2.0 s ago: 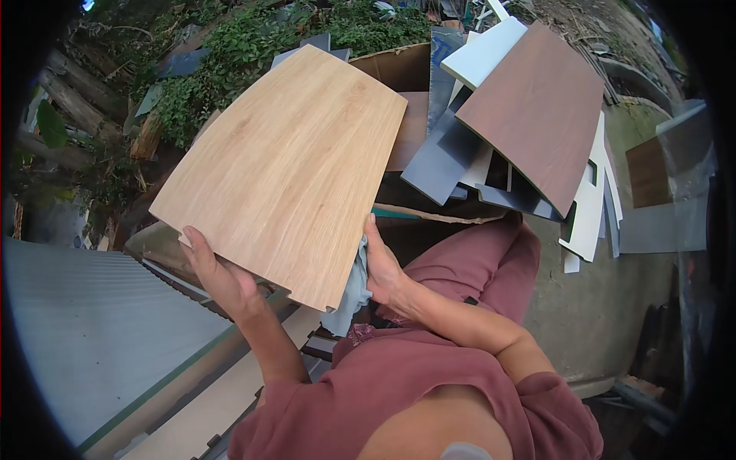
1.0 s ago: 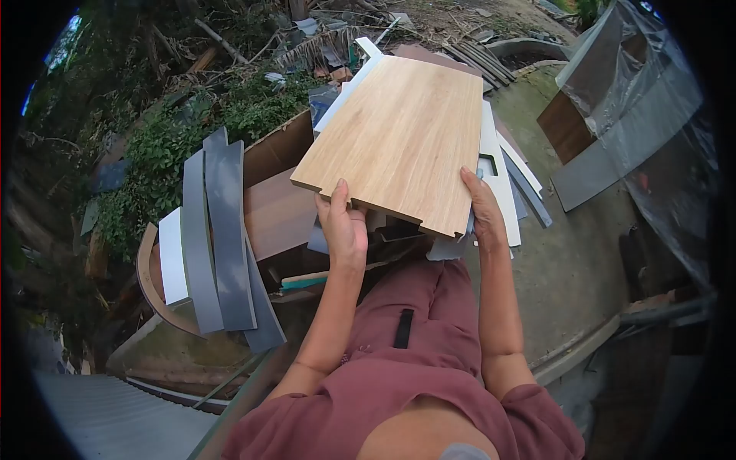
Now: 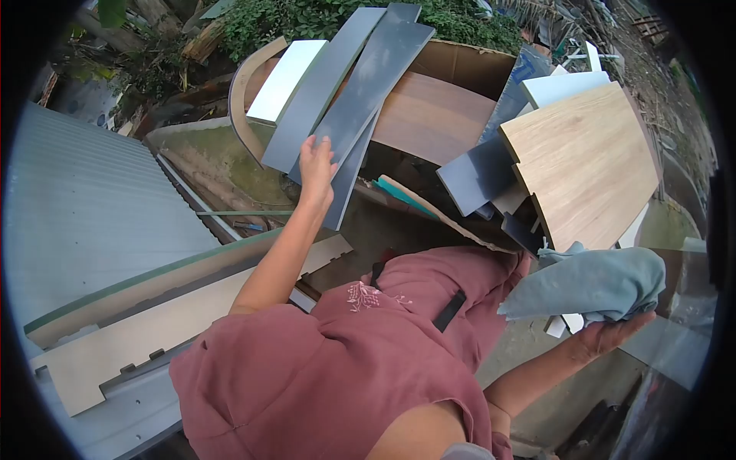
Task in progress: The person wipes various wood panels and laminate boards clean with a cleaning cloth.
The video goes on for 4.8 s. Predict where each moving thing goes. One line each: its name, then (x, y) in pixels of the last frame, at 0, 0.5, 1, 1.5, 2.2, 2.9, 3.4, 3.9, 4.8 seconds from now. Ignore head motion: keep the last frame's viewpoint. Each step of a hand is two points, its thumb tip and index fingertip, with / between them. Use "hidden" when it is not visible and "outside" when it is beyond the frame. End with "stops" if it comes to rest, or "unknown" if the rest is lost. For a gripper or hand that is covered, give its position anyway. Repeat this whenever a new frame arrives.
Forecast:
light blue cleaning cloth: (592, 284) (535, 271) (506, 235) (367, 95) (445, 80) (444, 114) (301, 197) (512, 46) (520, 319)
dark gray glossy plank: (370, 86) (362, 102) (346, 88) (243, 153) (321, 100) (340, 107) (349, 105) (302, 38) (562, 122)
left hand: (326, 138)/(315, 139) (299, 164)/(307, 171) (269, 125)/(273, 118) (183, 148)/(194, 130) (183, 124)/(201, 116) (202, 138)/(215, 126) (226, 141)/(229, 125) (92, 212)/(108, 184) (478, 89)/(486, 93)
right hand: (651, 317)/(645, 284) (593, 298)/(581, 258) (573, 260)/(557, 223) (342, 135)/(318, 99) (425, 84)/(451, 73) (428, 110)/(419, 108) (283, 197)/(260, 209) (507, 34)/(485, 22) (535, 327)/(537, 308)

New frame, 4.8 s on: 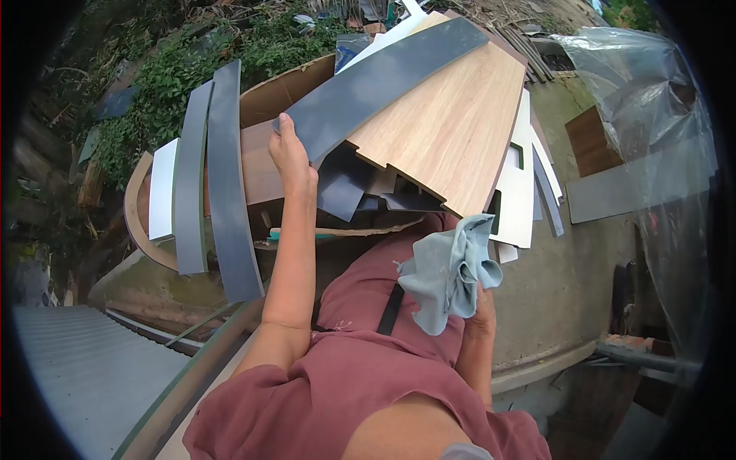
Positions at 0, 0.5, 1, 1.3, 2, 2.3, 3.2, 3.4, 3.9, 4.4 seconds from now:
light blue cleaning cloth: (452, 273) (390, 256) (301, 250) (281, 261) (129, 276) (216, 122) (228, 159) (210, 218) (256, 158) (270, 278)
long dark gray plank: (229, 178) (229, 178) (221, 190) (214, 193) (126, 236) (119, 325) (113, 267) (120, 256) (162, 214) (220, 182)
left hand: (283, 114)/(295, 111) (192, 219)/(190, 219) (206, 305)/(231, 283) (222, 283)/(234, 265) (114, 361)/(118, 337) (115, 398)/(118, 376) (95, 413)/(92, 402) (98, 384)/(99, 370) (174, 309)/(184, 291) (249, 262)/(269, 254)
right hand: (469, 270)/(464, 252) (391, 285)/(398, 264) (308, 284)/(308, 250) (287, 284)/(289, 256) (137, 302)/(120, 271) (190, 138)/(204, 115) (226, 163)/(230, 156) (213, 194)/(206, 194) (246, 154)/(241, 158) (275, 276)/(265, 269)

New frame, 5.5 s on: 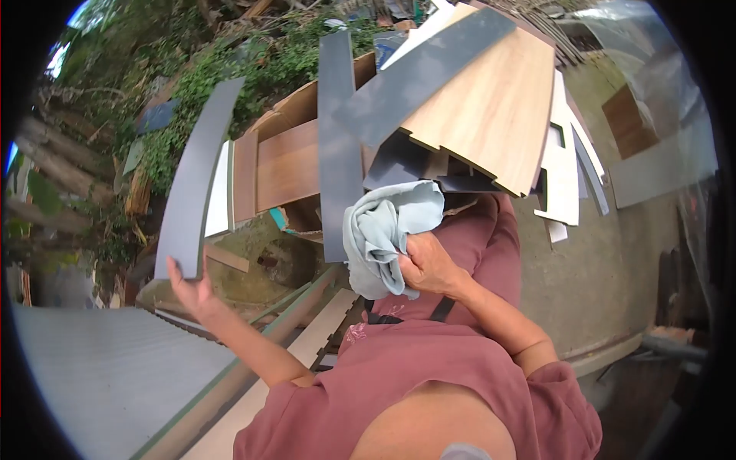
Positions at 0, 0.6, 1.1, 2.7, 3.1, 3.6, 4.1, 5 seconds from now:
light blue cleaning cloth: (385, 233) (624, 125) (574, 150) (584, 205) (631, 195) (583, 166) (616, 213) (531, 204)
light gray matte plank: (195, 172) (471, 87) (541, 164) (501, 123) (488, 131) (500, 160) (476, 190) (540, 131)
left hand: (167, 258)/(172, 249) (417, 78)/(426, 78) (524, 138)/(531, 144) (420, 122)/(404, 119) (459, 129)/(440, 125) (459, 134)/(459, 132) (411, 136)/(425, 141) (482, 131)/(488, 128)
right hand: (393, 250)/(391, 246) (610, 138)/(603, 134) (571, 157)/(568, 146) (606, 160)/(613, 155) (664, 138)/(658, 134) (572, 131)/(568, 118) (628, 206)/(625, 205) (574, 169)/(549, 151)

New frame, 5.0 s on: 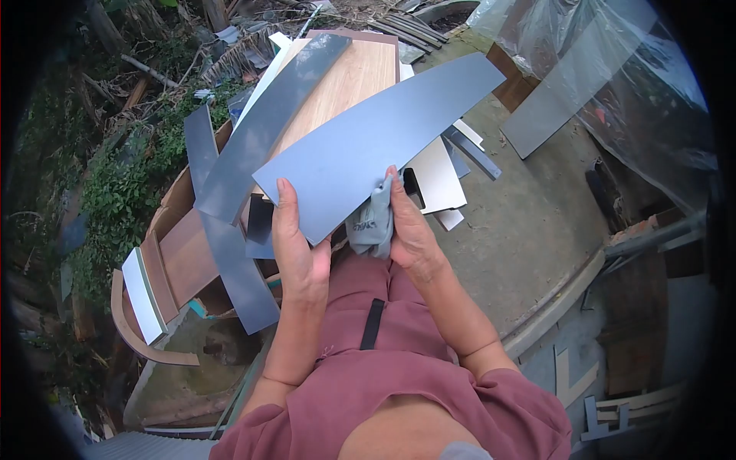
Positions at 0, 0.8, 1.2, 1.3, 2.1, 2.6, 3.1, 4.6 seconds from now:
light blue cleaning cloth: (373, 221) (367, 191) (421, 130) (429, 137) (477, 184) (458, 175) (536, 178) (547, 213)
light gray matte plank: (379, 138) (332, 132) (325, 138) stops
thick white board: (143, 296) (143, 296) (143, 296) (143, 296) (142, 302) (116, 319) (362, 165) (440, 166)
left hand: (280, 185)/(301, 171) (298, 202)/(320, 201) (280, 236)/(299, 237) (244, 269)/(263, 267) (147, 331)/(161, 332) (125, 365)/(125, 358) (303, 211)/(309, 194) (377, 189)/(380, 178)
right hand: (402, 166)/(377, 159) (348, 158)/(382, 171) (455, 76)/(441, 89) (460, 89)/(446, 96) (511, 171)/(504, 163) (502, 175)/(488, 163) (557, 191)/(543, 159) (548, 211)/(545, 200)

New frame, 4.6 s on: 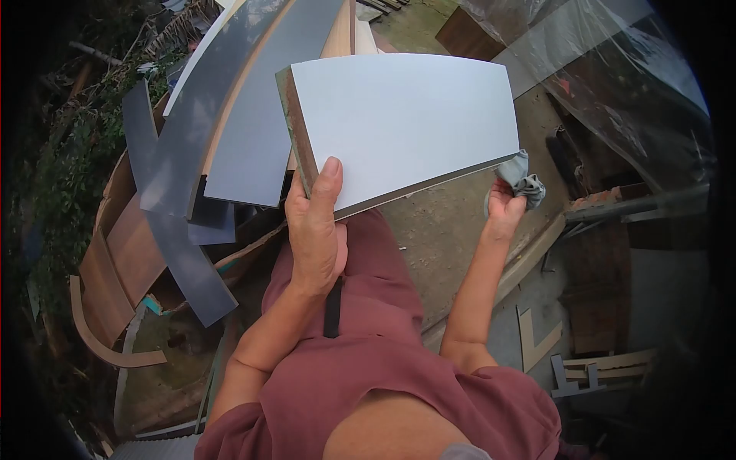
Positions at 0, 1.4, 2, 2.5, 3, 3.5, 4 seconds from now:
light blue cleaning cloth: (517, 182) (379, 51) outside (479, 101) (479, 130) (486, 128) (523, 200)
thick white board: (403, 129) (292, 106) (260, 88) stops
small brown walnut panel: (106, 287) (106, 287) (106, 287) (106, 287) (103, 303) (45, 288) (370, 133)
left hand: (327, 161)/(330, 145) (259, 168)/(281, 163) (180, 167)/(230, 161) (115, 329)/(132, 324) (119, 322)/(122, 317) (64, 359)/(64, 347) (303, 177)/(313, 157)
right hand: (518, 180)/(515, 168) (366, 48)/(364, 44) outside/(407, 0) (476, 94)/(470, 91) (478, 122)/(471, 118) (499, 132)/(483, 110) (500, 190)/(521, 165)

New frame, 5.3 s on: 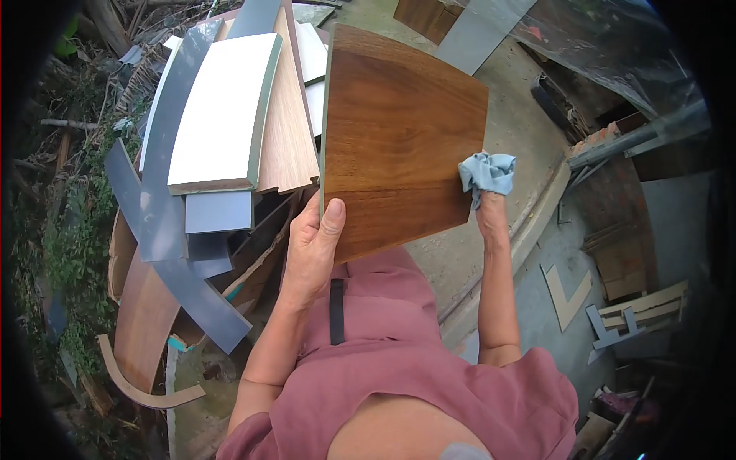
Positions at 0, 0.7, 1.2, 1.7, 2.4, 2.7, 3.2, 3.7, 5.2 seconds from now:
light blue cleaning cloth: (488, 176) (516, 186) (421, 72) (515, 144) (474, 194) (539, 211) (478, 219) (448, 118) (451, 197)
small brown walnut panel: (400, 144) (389, 153) (422, 182) (373, 146) (403, 99) (508, 68) (360, 174) (359, 226) (112, 208)
left hand: (333, 199)/(343, 176) (297, 195)/(323, 185) (335, 229)/(343, 207) (287, 197)/(306, 181) (337, 174)/(354, 153) (326, 137)/(334, 109) (304, 170)/(321, 160) (350, 226)/(369, 207) (123, 220)/(116, 194)
right hand: (483, 167)/(485, 151) (524, 178)/(520, 163) (427, 82)/(417, 68) (523, 138)/(505, 119) (473, 179)/(448, 157) (543, 210)/(544, 173) (451, 218)/(443, 199) (423, 117)/(426, 78) (453, 193)/(449, 178)

